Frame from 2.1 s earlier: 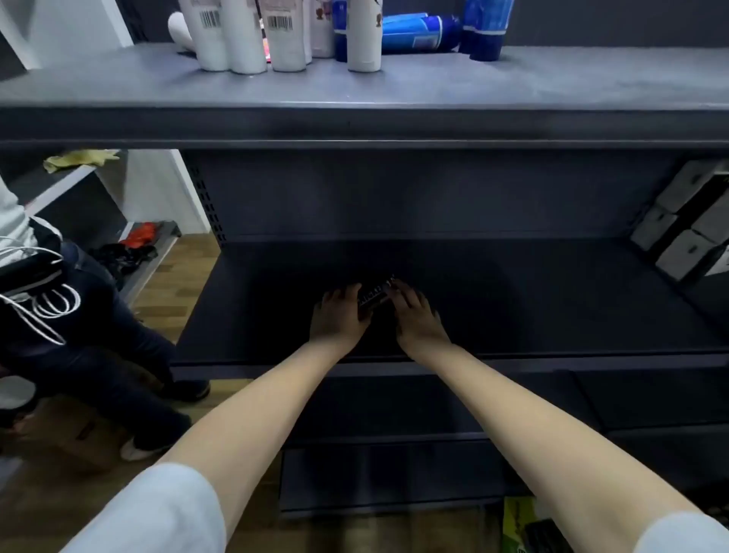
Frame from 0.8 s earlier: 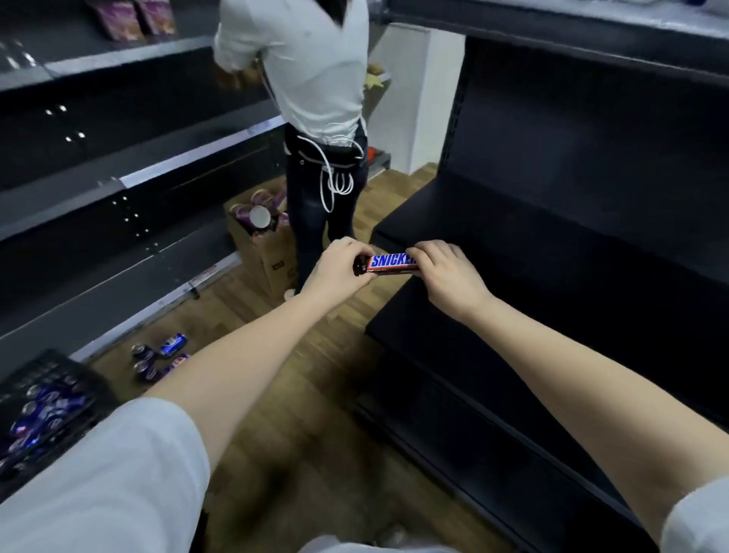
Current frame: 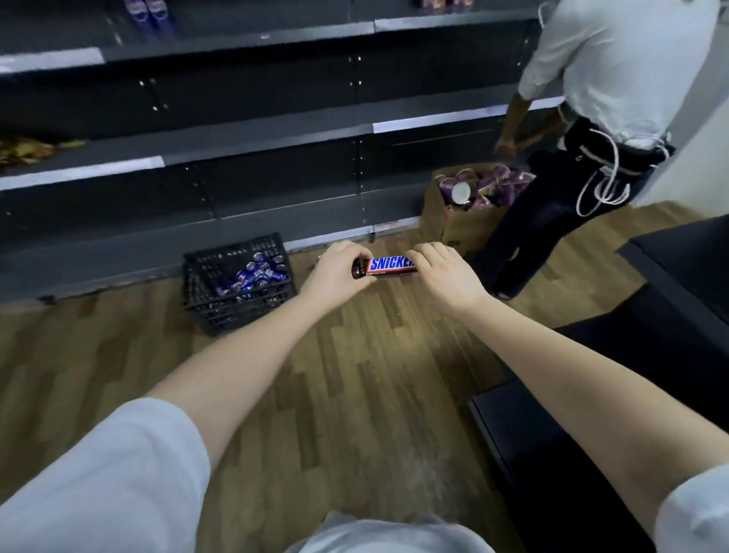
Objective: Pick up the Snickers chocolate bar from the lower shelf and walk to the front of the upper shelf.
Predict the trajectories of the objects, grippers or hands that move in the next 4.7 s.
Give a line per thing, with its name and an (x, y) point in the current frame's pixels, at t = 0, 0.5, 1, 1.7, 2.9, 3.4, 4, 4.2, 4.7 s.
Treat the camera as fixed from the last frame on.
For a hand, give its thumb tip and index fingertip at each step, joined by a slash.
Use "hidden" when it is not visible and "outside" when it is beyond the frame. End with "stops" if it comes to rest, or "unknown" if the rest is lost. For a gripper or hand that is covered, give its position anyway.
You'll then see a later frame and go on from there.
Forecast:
Snickers chocolate bar: (391, 265) (178, 296) outside outside outside outside outside outside outside
left hand: (373, 279)/(370, 262) (162, 317)/(156, 298) outside outside outside outside outside outside outside
right hand: (421, 282)/(414, 255) (230, 304)/(211, 280) (37, 369)/outside outside outside outside outside outside outside

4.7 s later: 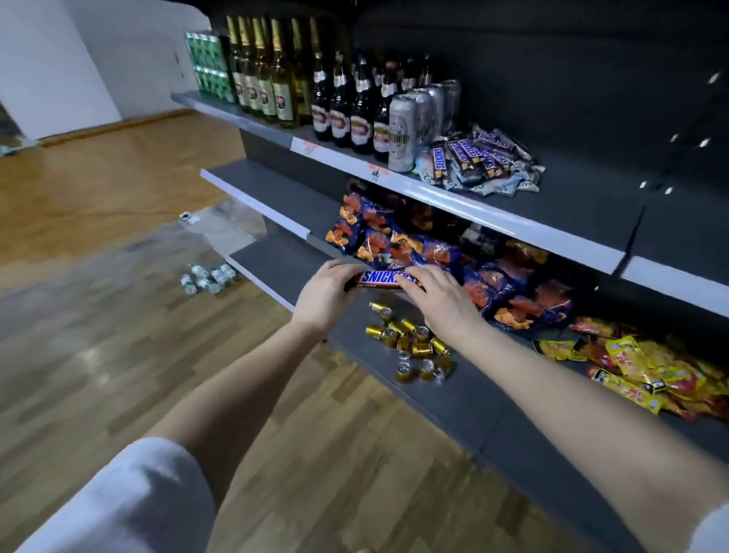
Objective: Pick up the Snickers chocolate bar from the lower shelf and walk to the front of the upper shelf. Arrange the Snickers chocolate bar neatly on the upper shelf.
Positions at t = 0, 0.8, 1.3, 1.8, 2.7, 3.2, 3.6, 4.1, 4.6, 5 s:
Snickers chocolate bar: (385, 278) (530, 200) (577, 192) (581, 177) (583, 170) (586, 164) stops
Snickers chocolate bar: hidden (502, 133) (502, 133) (502, 133) (502, 133) (502, 133) (502, 133) (488, 131) (498, 138) (544, 147)
left hand: (360, 285)/(363, 266) (503, 205)/(510, 189) (552, 193)/(559, 184) (558, 177)/(566, 170) (559, 169)/(567, 159) (556, 168)/(559, 154) (502, 149)/(502, 138) (474, 139)/(469, 123) (484, 143)/(482, 129) (522, 151)/(528, 138)
right hand: (438, 304)/(406, 269) (561, 240)/(544, 211) (603, 217)/(592, 199) (601, 200)/(593, 189) (594, 188)/(594, 182) (585, 185)/(587, 175) (534, 169)/(534, 160) (497, 147)/(493, 129) (506, 156)/(504, 134) (555, 162)/(556, 145)

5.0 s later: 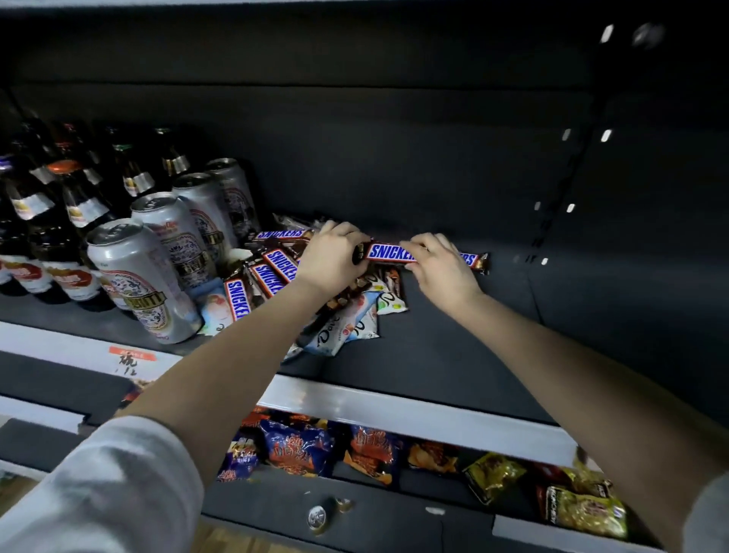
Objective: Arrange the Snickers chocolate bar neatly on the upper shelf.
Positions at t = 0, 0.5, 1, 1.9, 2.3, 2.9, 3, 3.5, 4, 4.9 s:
Snickers chocolate bar: (394, 253) (464, 280) (449, 270) stops
Snickers chocolate bar: (285, 266) (285, 266) (285, 266) (285, 266) (285, 266) (285, 266) (285, 266) (285, 266) (286, 271) (453, 262)
left hand: (364, 257)/(365, 235) (431, 280)/(433, 265) (409, 277)/(419, 251) (407, 274)/(413, 245) (409, 274)/(418, 245) (385, 252)/(392, 232) (356, 250)/(363, 232) (251, 279)/(259, 258) (266, 271)/(256, 252) (433, 265)/(430, 241)
right hand: (413, 262)/(406, 237) (496, 308)/(473, 286) (481, 302)/(458, 280) (473, 284)/(454, 270) (472, 283)/(456, 271) (419, 265)/(407, 247) (396, 264)/(385, 249) (276, 287)/(280, 269) (303, 287)/(281, 266) (478, 285)/(471, 258)

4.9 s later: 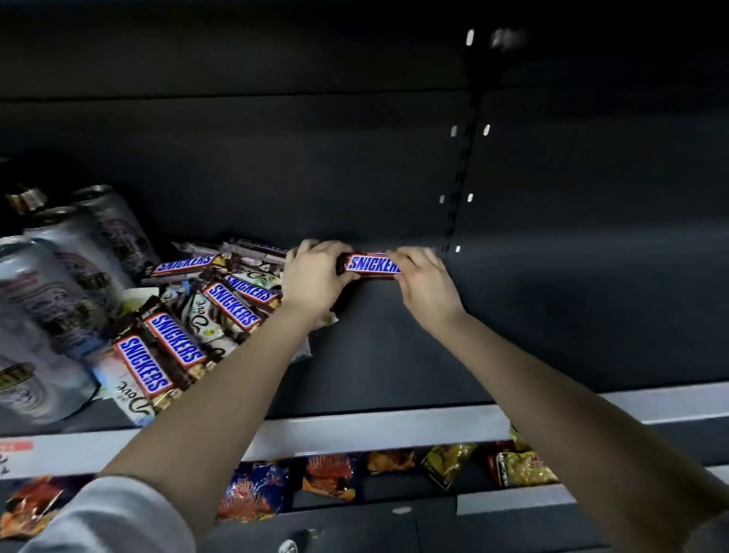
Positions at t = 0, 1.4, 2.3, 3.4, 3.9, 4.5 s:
Snickers chocolate bar: (375, 265) (373, 281) stops
Snickers chocolate bar: (175, 339) (175, 339) (175, 339) (211, 306) (231, 295) (353, 274)
left hand: (356, 270)/(349, 247) (347, 292)/(337, 273) (130, 348)/(118, 330) (179, 324)/(161, 302) (203, 316)/(185, 294) (329, 282)/(317, 263)
right hand: (403, 282)/(392, 257) (402, 288)/(394, 269) (182, 313)/(170, 300) (234, 313)/(210, 280) (265, 303)/(251, 279) (380, 287)/(374, 265)

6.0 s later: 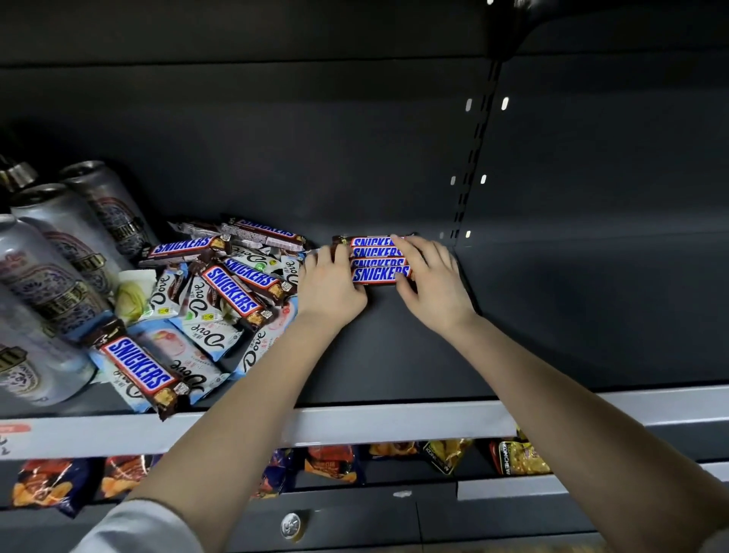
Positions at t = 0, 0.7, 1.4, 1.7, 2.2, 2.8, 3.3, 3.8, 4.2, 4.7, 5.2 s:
Snickers chocolate bar: (232, 291) (230, 290) (221, 288) (223, 283) (266, 263) (385, 267) (404, 281) (394, 279) (390, 287) (377, 289) (371, 297)
left hand: (355, 284)/(345, 252) (197, 296)/(210, 263) (192, 300)/(193, 258) (193, 296)/(192, 265) (241, 274)/(227, 251) (358, 277)/(347, 255) (377, 292)/(368, 273) (369, 285)/(361, 263) (365, 293)/(358, 271) (348, 292)/(340, 271) (257, 284)/(248, 252)
right hand: (400, 274)/(398, 236) (236, 302)/(240, 282) (244, 302)/(223, 264) (259, 301)/(226, 270) (302, 273)/(291, 247) (413, 283)/(405, 259) (430, 298)/(425, 269) (426, 297)/(417, 268) (425, 295)/(411, 270) (409, 302)/(395, 277) (316, 287)/(308, 257)

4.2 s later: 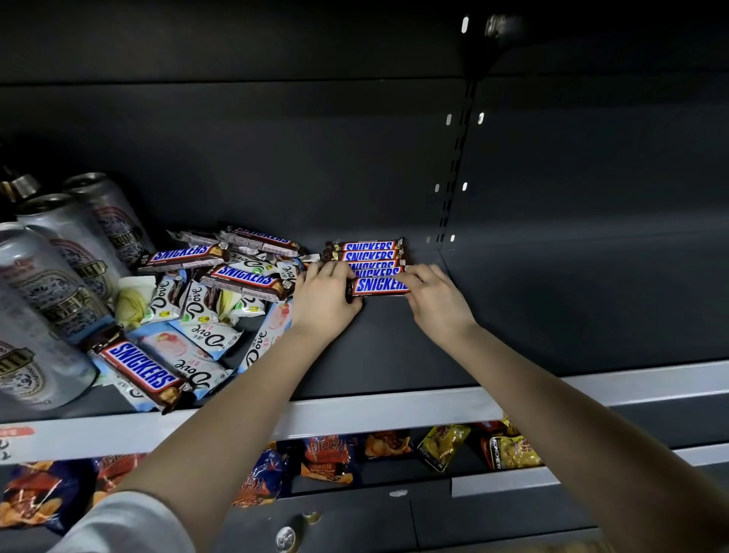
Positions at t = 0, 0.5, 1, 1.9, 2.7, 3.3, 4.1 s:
Snickers chocolate bar: (382, 285) (370, 287) (365, 292) stops
Snickers chocolate bar: (246, 278) (246, 278) (234, 281) (215, 285) (218, 295) (335, 282) (377, 298)
left hand: (358, 293)/(351, 273) (342, 293)/(334, 273) (255, 287)/(245, 257) (196, 304)/(178, 276) (217, 305)/(202, 280) (311, 297)/(303, 273) (348, 307)/(340, 285)
right hand: (415, 295)/(400, 271) (400, 301)/(386, 278) (312, 288)/(303, 260) (267, 295)/(251, 270) (255, 299)/(254, 274) (361, 286)/(355, 264) (388, 307)/(392, 283)

